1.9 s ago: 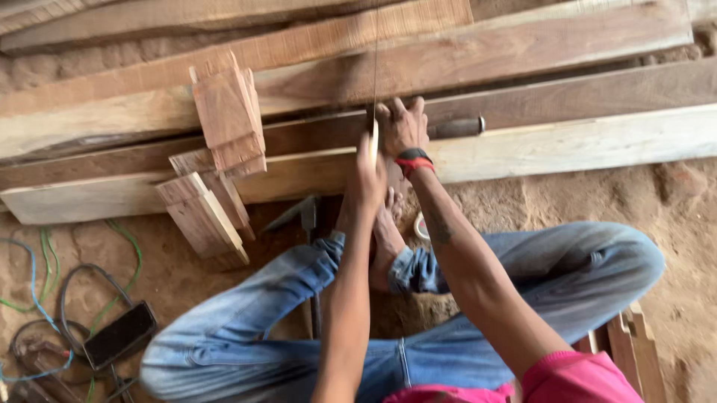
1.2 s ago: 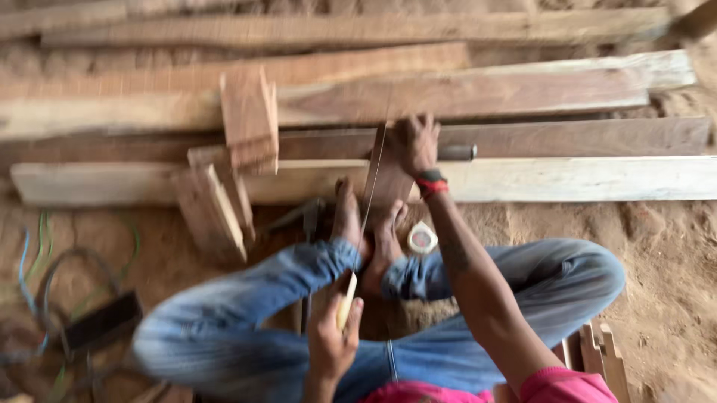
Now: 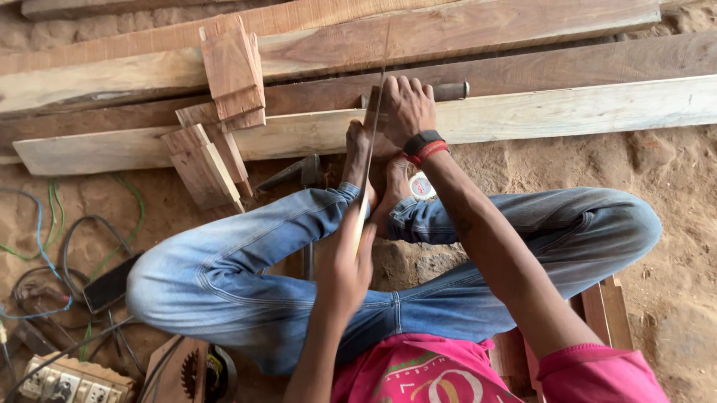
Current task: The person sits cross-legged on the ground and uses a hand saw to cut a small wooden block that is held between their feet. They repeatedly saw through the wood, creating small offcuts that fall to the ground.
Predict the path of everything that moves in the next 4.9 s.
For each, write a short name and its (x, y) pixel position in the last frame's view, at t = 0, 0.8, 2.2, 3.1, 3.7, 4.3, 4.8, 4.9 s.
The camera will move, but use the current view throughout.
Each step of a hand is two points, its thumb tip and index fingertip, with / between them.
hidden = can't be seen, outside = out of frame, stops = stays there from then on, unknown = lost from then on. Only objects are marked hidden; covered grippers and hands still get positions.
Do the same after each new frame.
hand saw with pale handle: (372, 143) (389, 64) (369, 137) (345, 202) (333, 209) (236, 200) (235, 181) (231, 173)
small wooden block with tenon: (387, 123) (388, 123) (376, 123) (377, 115) (382, 109) (390, 106) (390, 10) (402, 16)
left hand: (371, 226)/(360, 197) (388, 142)/(377, 110) (371, 198)/(360, 169) (342, 295)/(325, 259) (321, 324)/(304, 282) (288, 321)/(250, 288) (276, 299)/(233, 277) (277, 292)/(234, 271)
right hand: (383, 119)/(389, 90) (387, 101)/(392, 85) (384, 94)/(386, 78) (381, 93)/(391, 68) (377, 101)/(389, 46) (384, 107)/(415, 89) (395, 11)/outside (401, 17)/outside

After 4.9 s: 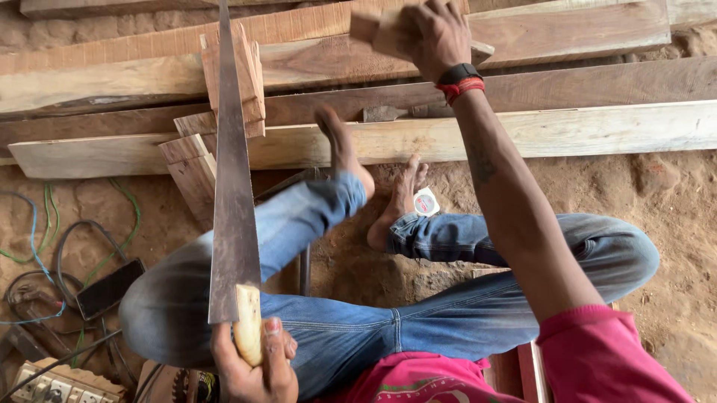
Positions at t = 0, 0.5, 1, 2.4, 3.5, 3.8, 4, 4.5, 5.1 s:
hand saw with pale handle: (234, 201) (332, 155) (361, 138) (355, 153) (372, 57) (365, 163) (368, 176) (386, 43) (362, 130)
small wooden block with tenon: (412, 39) (421, 83) stops
left hand: (276, 326)/(233, 302) (335, 265)/(312, 246) (364, 212)/(349, 189) (355, 240)/(343, 242) (381, 119)/(368, 107) (371, 243)/(359, 240) (375, 266)/(362, 269) (391, 96)/(378, 77) (361, 209)/(348, 191)
right hand: (412, 40)/(410, 18) (402, 81)/(406, 54) (402, 86)/(400, 50) (402, 83)/(393, 67) (400, 83)/(387, 62) (399, 87)/(400, 56) (396, 94)/(411, 60) (396, 91)/(414, 64) (395, 94)/(412, 59)

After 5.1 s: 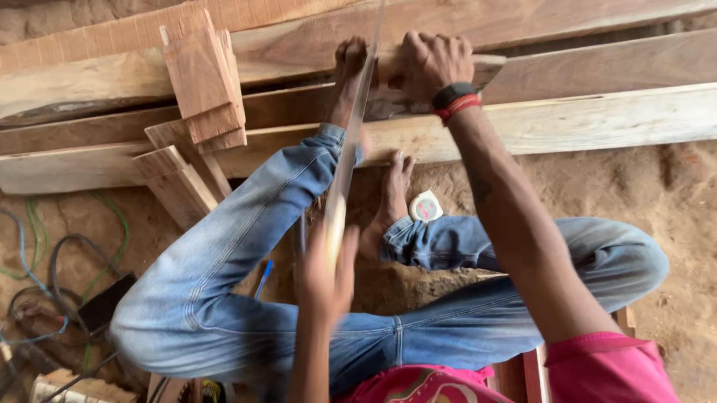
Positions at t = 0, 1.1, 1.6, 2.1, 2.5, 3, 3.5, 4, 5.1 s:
hand saw with pale handle: (351, 146) (371, 29) (376, 25) (350, 199) (369, 26) (279, 77) (298, 82) (364, 119) (351, 189)
small wooden block with tenon: (426, 74) (425, 78) (426, 78) (424, 74) (425, 75) (422, 46) (432, 65) (434, 69) (431, 73)
left hand: (353, 237)/(339, 216) (382, 86)/(363, 64) (387, 81)/(369, 51) (370, 74)/(364, 56) (372, 89)/(359, 70) (315, 165)/(284, 148) (329, 167)/(300, 149) (376, 190)/(354, 154) (357, 283)/(342, 270)
right hand: (392, 82)/(410, 41) (393, 75)/(413, 53) (394, 78)/(412, 50) (388, 79)/(409, 44) (390, 78)/(409, 40) (410, 101)/(408, 22) (431, 56)/(431, 48) (399, 72)/(409, 25) (410, 63)/(402, 45)

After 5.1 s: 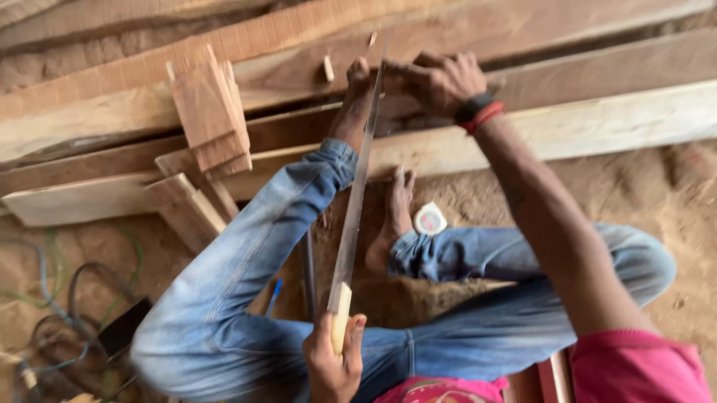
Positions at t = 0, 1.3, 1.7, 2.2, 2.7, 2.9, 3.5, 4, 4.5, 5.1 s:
hand saw with pale handle: (355, 207) (365, 209) (354, 208) (382, 61) (363, 219) (378, 84) (370, 129) (348, 216) (297, 168) (325, 174)
small wooden block with tenon: (428, 90) (430, 86) (432, 91) (432, 89) (431, 89) (433, 87) (429, 83) (433, 78) (431, 124) (428, 120)
left hand: (366, 300)/(350, 288) (368, 307)/(360, 305) (371, 313)/(364, 309) (385, 120)/(372, 100) (368, 310)/(360, 306) (385, 139)/(372, 115) (375, 209)/(370, 189) (344, 326)/(339, 319) (329, 292)/(315, 299) (339, 289)/(324, 280)
right hand: (406, 81)/(398, 65) (402, 94)/(421, 62) (404, 91)/(422, 59) (402, 96)/(419, 66) (401, 95)/(417, 64) (403, 94)/(420, 62) (399, 96)/(414, 58) (399, 94)/(418, 67) (496, 114)/(515, 123) (483, 122)/(495, 109)

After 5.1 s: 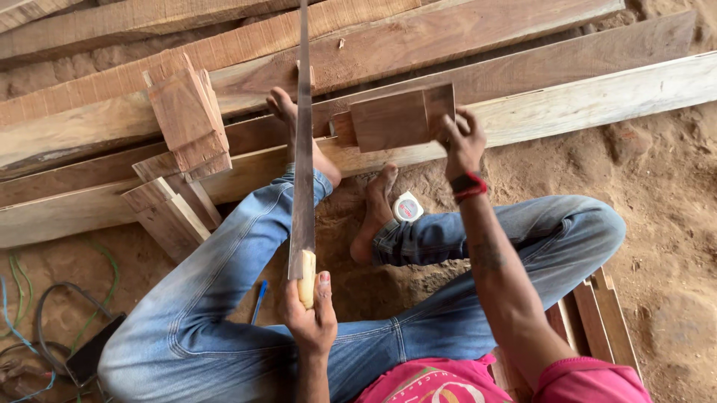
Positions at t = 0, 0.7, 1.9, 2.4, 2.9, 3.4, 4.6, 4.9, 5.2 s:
hand saw with pale handle: (304, 168) (334, 190) (370, 113) (369, 109) (366, 165) (371, 102) (371, 81) (365, 175) (372, 78)
small wooden block with tenon: (397, 120) (379, 125) (381, 135) (382, 135) (379, 132) (381, 130) stops
left hand: (325, 278)/(309, 271) (347, 275)/(336, 271) (374, 182)/(366, 164) (373, 173)/(360, 150) (369, 264)/(354, 237) (372, 155)/(374, 147) (378, 133)/(375, 137) (367, 274)/(360, 274) (376, 126)/(369, 115)
right hand: (445, 117)/(454, 106) (393, 86)/(387, 72) (380, 82)/(383, 84) (380, 84)/(385, 90) (379, 80)/(385, 82) stops

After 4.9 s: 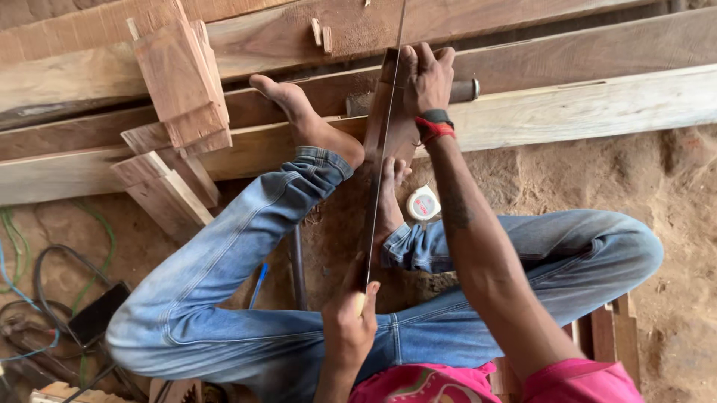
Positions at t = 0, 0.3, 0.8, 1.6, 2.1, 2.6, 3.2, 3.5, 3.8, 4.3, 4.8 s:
hand saw with pale handle: (382, 168) (404, 54) (395, 88) (398, 73) (403, 47) (393, 104) (387, 133) (385, 143) (386, 128) (377, 189) (375, 179)
left hand: (375, 278)/(366, 276) (402, 114)/(395, 99) (392, 169)/(391, 167) (394, 141)/(397, 131) (399, 113)/(396, 97) (386, 190)/(388, 187) (385, 211)/(386, 200) (380, 239)/(379, 233) (382, 214)/(381, 205) (372, 292)/(365, 282) (373, 278)/(365, 263)
right hand: (413, 44)/(417, 43) (410, 43)/(413, 46) (407, 43)/(410, 46) (406, 44)/(410, 46) (407, 43)/(409, 45) (403, 46)/(407, 50) (405, 47)/(408, 48) (402, 51)/(409, 51) (402, 48)/(407, 53) (404, 49)/(408, 49) (403, 49)/(409, 55)

